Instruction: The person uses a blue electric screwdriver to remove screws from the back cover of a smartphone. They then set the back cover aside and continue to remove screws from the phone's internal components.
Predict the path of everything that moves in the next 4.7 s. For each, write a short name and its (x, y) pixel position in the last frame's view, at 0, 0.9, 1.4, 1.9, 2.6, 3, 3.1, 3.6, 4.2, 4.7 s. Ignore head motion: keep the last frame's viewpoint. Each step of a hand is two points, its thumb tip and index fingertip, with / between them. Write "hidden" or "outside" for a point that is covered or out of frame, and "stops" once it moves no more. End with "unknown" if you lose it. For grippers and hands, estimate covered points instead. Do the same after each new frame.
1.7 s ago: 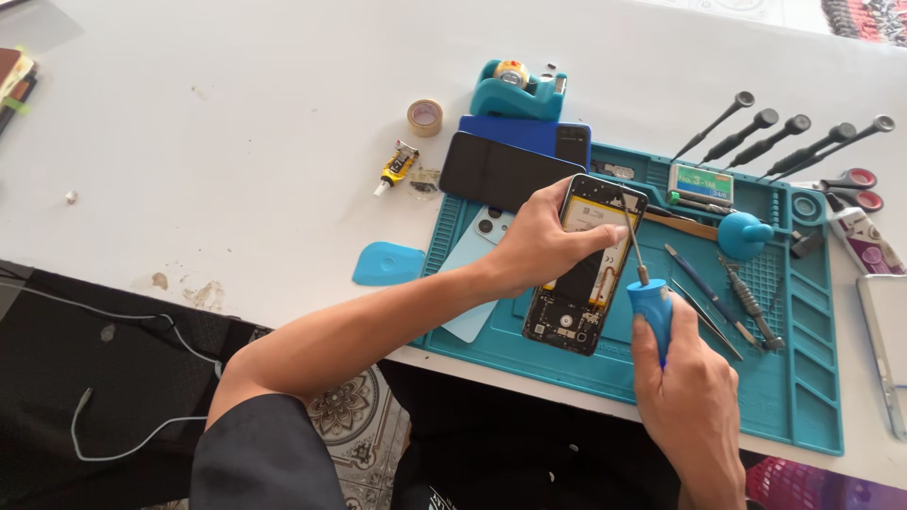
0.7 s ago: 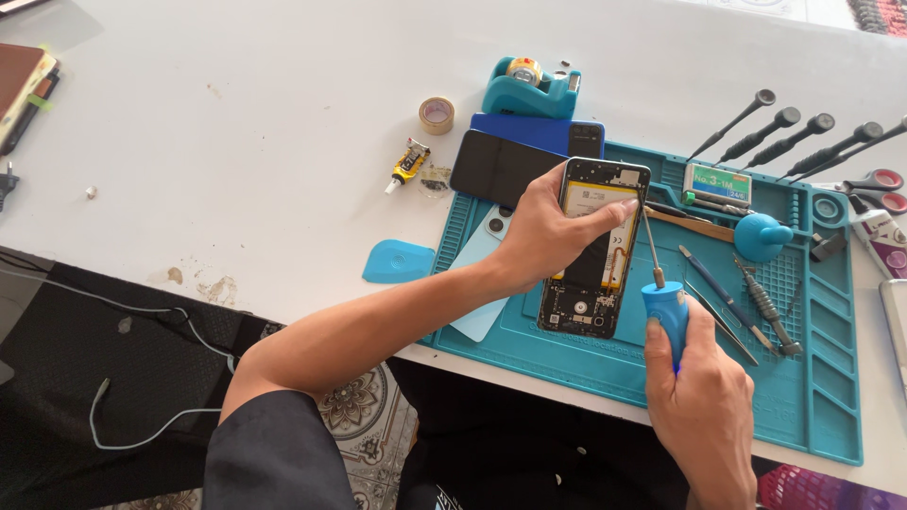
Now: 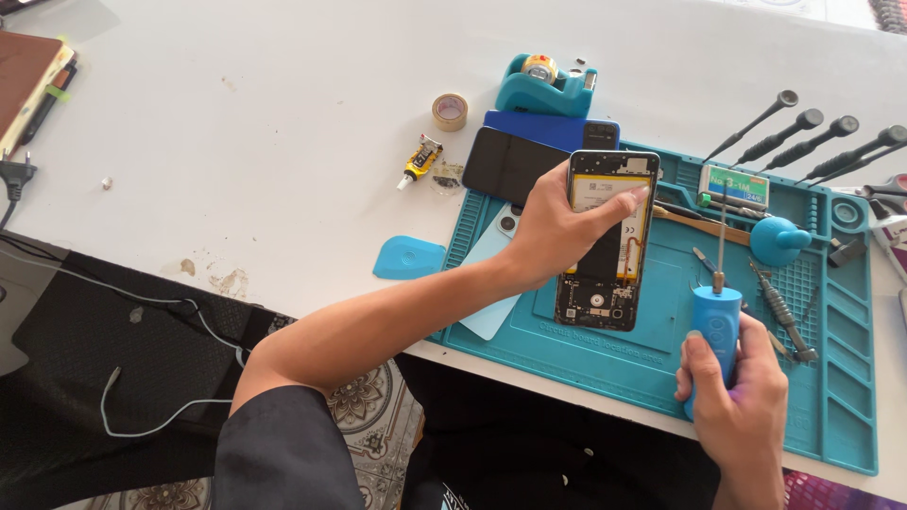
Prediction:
opened smartphone with exposed battery: (607, 241) (611, 252) (611, 254) (612, 255) stops

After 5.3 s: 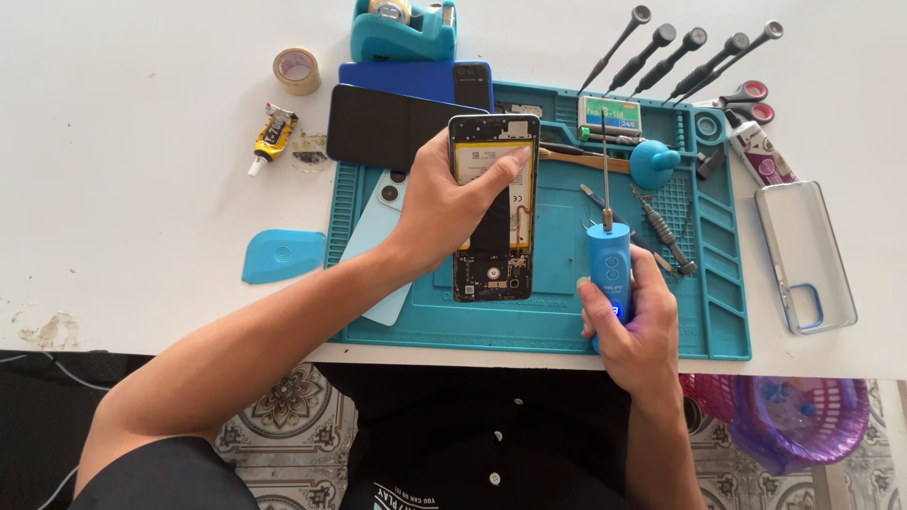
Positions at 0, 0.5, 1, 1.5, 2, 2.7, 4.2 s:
blue electric screwdriver: (609, 249) (608, 251) (608, 250) (599, 253) (579, 256) (589, 255) (602, 255)
opened smartphone with exposed battery: (493, 208) (494, 210) (495, 211) (496, 213) (504, 224) (522, 251) (516, 246)
left hand: (521, 158)/(515, 154) (521, 158)/(514, 157) (522, 158)/(515, 157) (522, 161)/(516, 160) (529, 174)/(524, 170) (552, 204)/(552, 194) (542, 194)/(540, 189)
right hand: (583, 281)/(598, 251) (582, 284)/(597, 253) (582, 284)/(598, 255) (562, 290)/(595, 248) (538, 297)/(585, 247) (559, 282)/(591, 250) (576, 284)/(608, 252)

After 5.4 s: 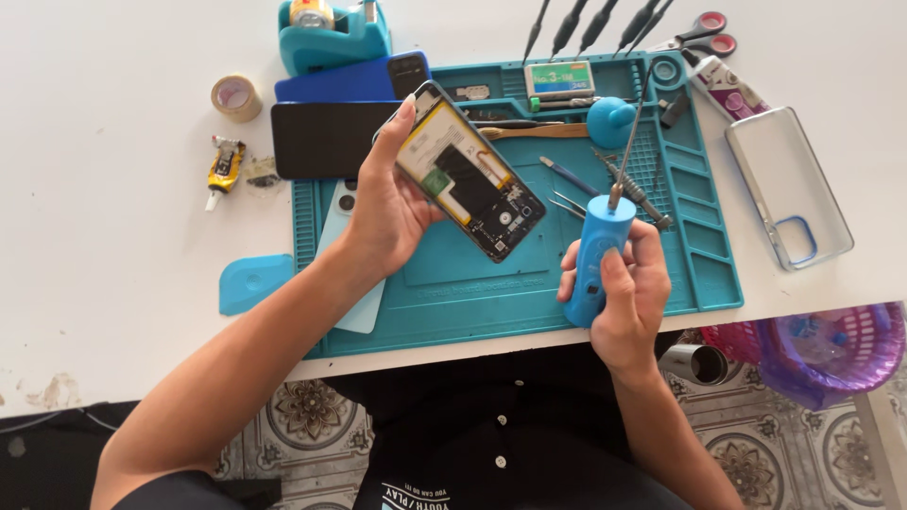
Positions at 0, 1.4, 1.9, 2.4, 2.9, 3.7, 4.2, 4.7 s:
blue electric screwdriver: (605, 229) (600, 224) (581, 228) (575, 239) stops
opened smartphone with exposed battery: (461, 171) (453, 266) stops
phone back cover, light blue outside and gray inside: (344, 246) (344, 246) (344, 246) (344, 246) (369, 266) (356, 256) (355, 257) (337, 255)
left hand: (401, 111)/(445, 123) (440, 293)/(361, 248) (408, 238)/(369, 232) (390, 254)/(315, 198) (392, 216)/(380, 218) (371, 205)/(321, 207) (389, 217)/(312, 214) (360, 207)/(291, 193)
right hand: (610, 251)/(598, 225) (636, 235)/(586, 222) (614, 233)/(572, 227) (604, 249)/(565, 237) (599, 257)/(560, 241) stops

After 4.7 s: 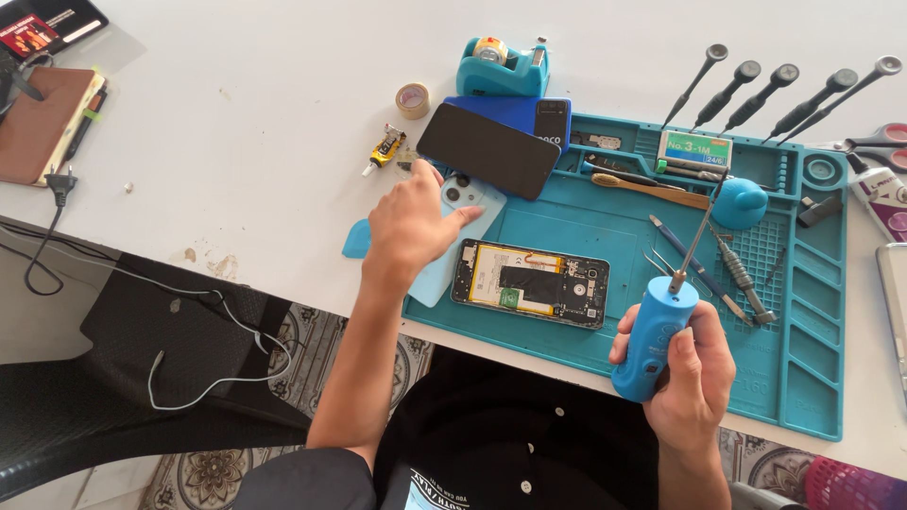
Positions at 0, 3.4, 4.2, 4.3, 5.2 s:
blue electric screwdriver: (665, 307) hidden (657, 313) (644, 314) (633, 324)
phone back cover, light blue outside and gray inside: (449, 238) (458, 231) (423, 194) (431, 193) (440, 183)
left hand: (480, 213)/(431, 185) (404, 232)/(505, 228) (487, 223)/(454, 177) (492, 222)/(472, 184) (505, 229)/(484, 211)

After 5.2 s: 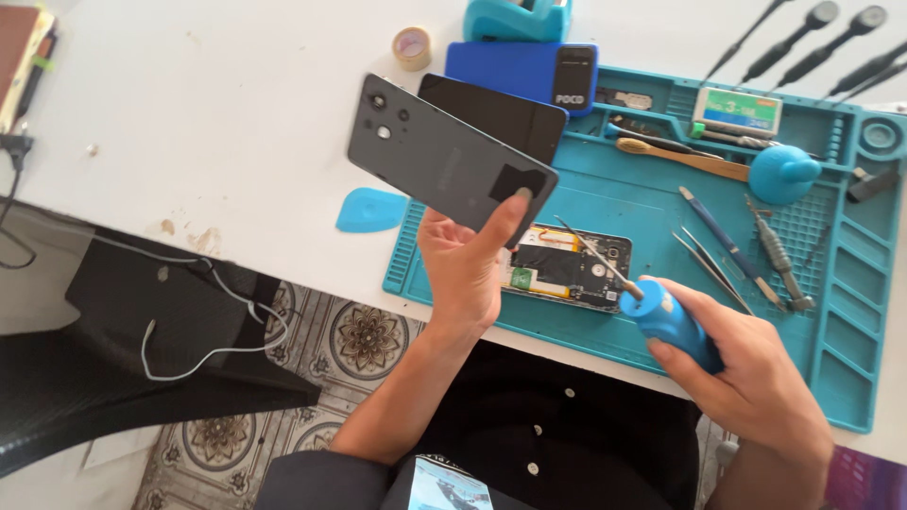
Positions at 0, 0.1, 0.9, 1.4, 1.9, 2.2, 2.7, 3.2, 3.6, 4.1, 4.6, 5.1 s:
blue electric screwdriver: (653, 309) (649, 307) (653, 299) (653, 297) (685, 295) (673, 295) (647, 296) (658, 289) (653, 288) (645, 291) (645, 287) (691, 274)
phone back cover, light blue outside and gray inside: (451, 162) (449, 169) (457, 206) (457, 205) (554, 160) (572, 167) (592, 216) (604, 231) (604, 226) (588, 233) (594, 233) (587, 245)
left hand: (516, 201)/(492, 180) (514, 201)/(496, 181) (533, 215)/(514, 178) (525, 203)/(543, 194) (570, 231)/(559, 193) (550, 215)/(548, 190) (567, 256)/(558, 199) (567, 272)/(573, 201) (566, 272)/(568, 202) (561, 278)/(557, 212) (564, 276)/(562, 210) (556, 278)/(558, 221)
right hand: (654, 346)/(653, 282) (650, 343)/(648, 278) (651, 334)/(653, 273) (653, 332)/(655, 273) (678, 327)/(676, 275) (666, 328)/(670, 273) (644, 332)/(652, 270) (648, 323)/(659, 267) (645, 320)/(659, 269) (636, 322)/(649, 268) (637, 319)/(652, 268) (683, 301)/(692, 260)

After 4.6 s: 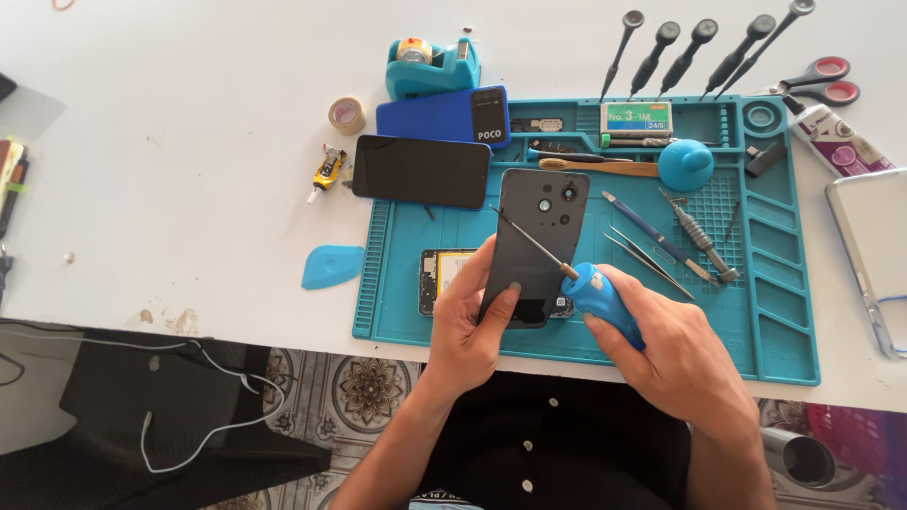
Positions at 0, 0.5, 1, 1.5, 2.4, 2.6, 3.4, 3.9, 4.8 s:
blue electric screwdriver: (590, 289) (629, 269) (624, 280) (597, 293) (579, 290) (593, 295) (572, 300) (580, 297) (561, 331)
phone back cover, light blue outside and gray inside: (534, 248) (530, 260) (499, 242) (413, 227) (423, 249) (385, 241) (380, 245) (375, 244) (384, 249)
left hand: (515, 292)/(502, 232) (509, 296)/(499, 243) (492, 276)/(470, 225) (440, 259)/(398, 217) (469, 261)/(448, 245) (429, 261)/(389, 227) (443, 265)/(363, 227) (403, 265)/(368, 223) (368, 289)/(411, 224)
right hand: (587, 320)/(593, 270) (627, 295)/(629, 255) (623, 310)/(626, 263) (599, 325)/(604, 266) (584, 320)/(590, 270) (593, 325)/(592, 273) (575, 333)/(578, 277) (582, 327)/(583, 279) (571, 362)/(558, 301)

